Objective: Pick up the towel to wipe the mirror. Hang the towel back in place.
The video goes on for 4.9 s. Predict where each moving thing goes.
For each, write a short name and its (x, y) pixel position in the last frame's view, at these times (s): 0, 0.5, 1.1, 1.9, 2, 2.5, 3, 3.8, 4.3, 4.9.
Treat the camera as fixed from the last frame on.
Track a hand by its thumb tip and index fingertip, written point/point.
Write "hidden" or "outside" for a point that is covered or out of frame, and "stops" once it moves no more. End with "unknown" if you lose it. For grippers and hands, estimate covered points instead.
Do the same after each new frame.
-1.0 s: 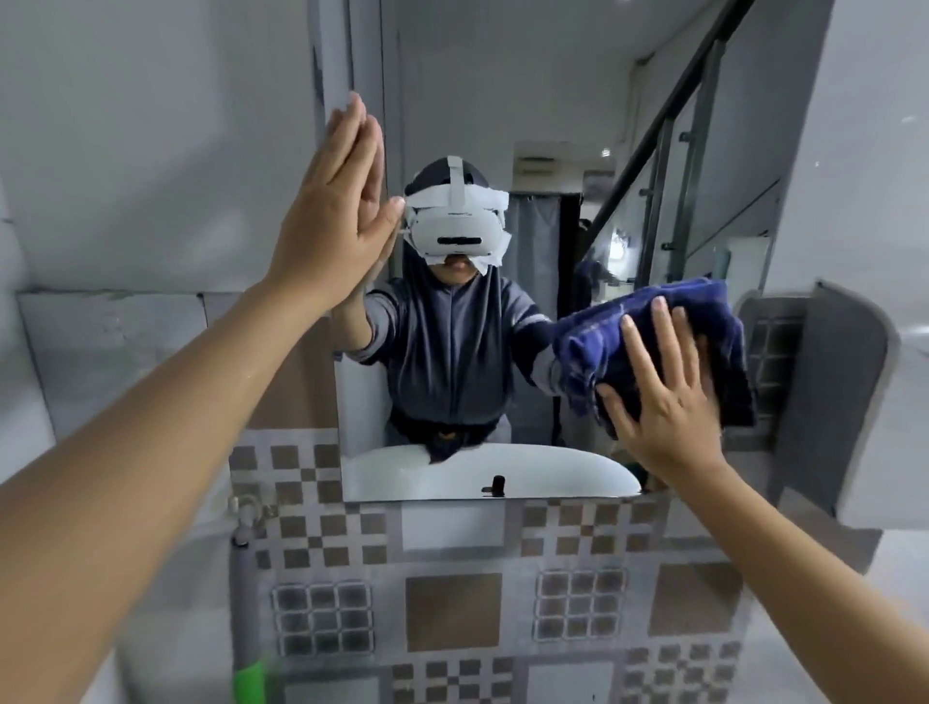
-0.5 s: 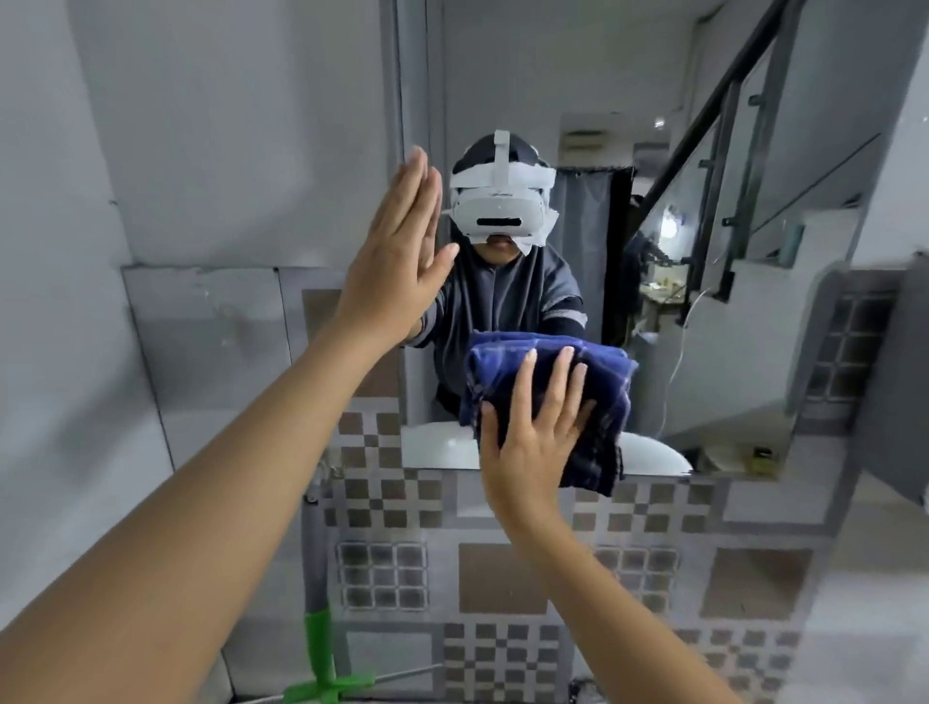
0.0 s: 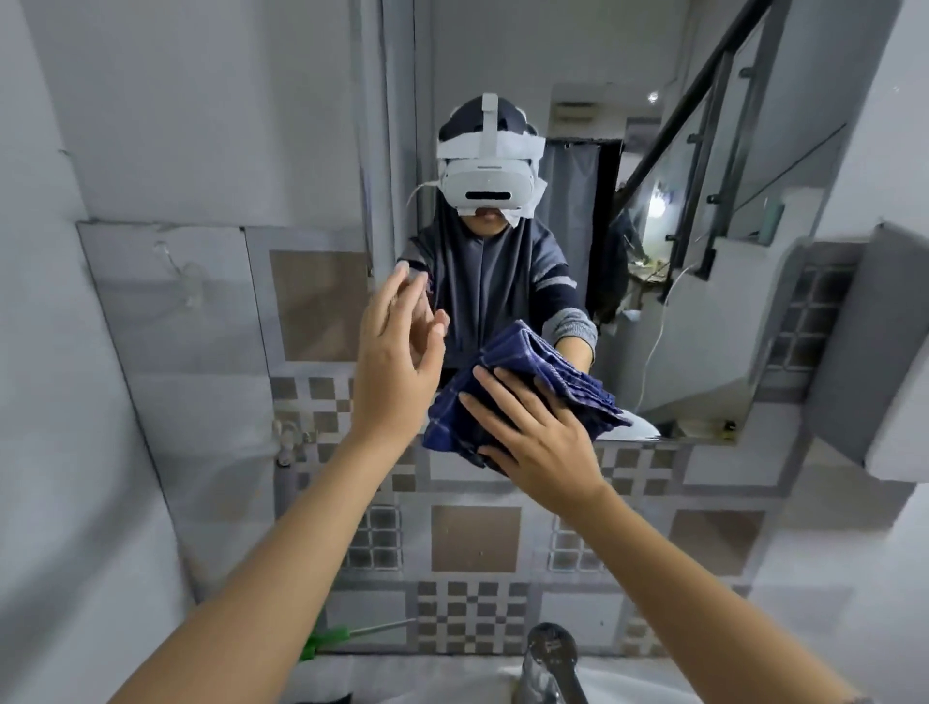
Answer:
blue plaid towel: (523, 395) (666, 413) (667, 453) outside outside outside outside (181, 293) (176, 329) (185, 333)
left hand: (435, 322)/(420, 278) (620, 407)/(597, 380) (645, 402)/(655, 389) (494, 631)/(511, 598) (485, 638)/(495, 594) outside (91, 675)/(97, 648) (89, 212)/(119, 210) (116, 250)/(129, 242) (150, 299)/(152, 262)
right hand: (486, 436)/(474, 386) (619, 432)/(649, 376) (672, 451)/(698, 397) (604, 692)/(595, 623) outside/(582, 642) outside (170, 593)/(158, 590) (198, 195)/(205, 200) (202, 260)/(202, 258) (187, 289)/(200, 272)

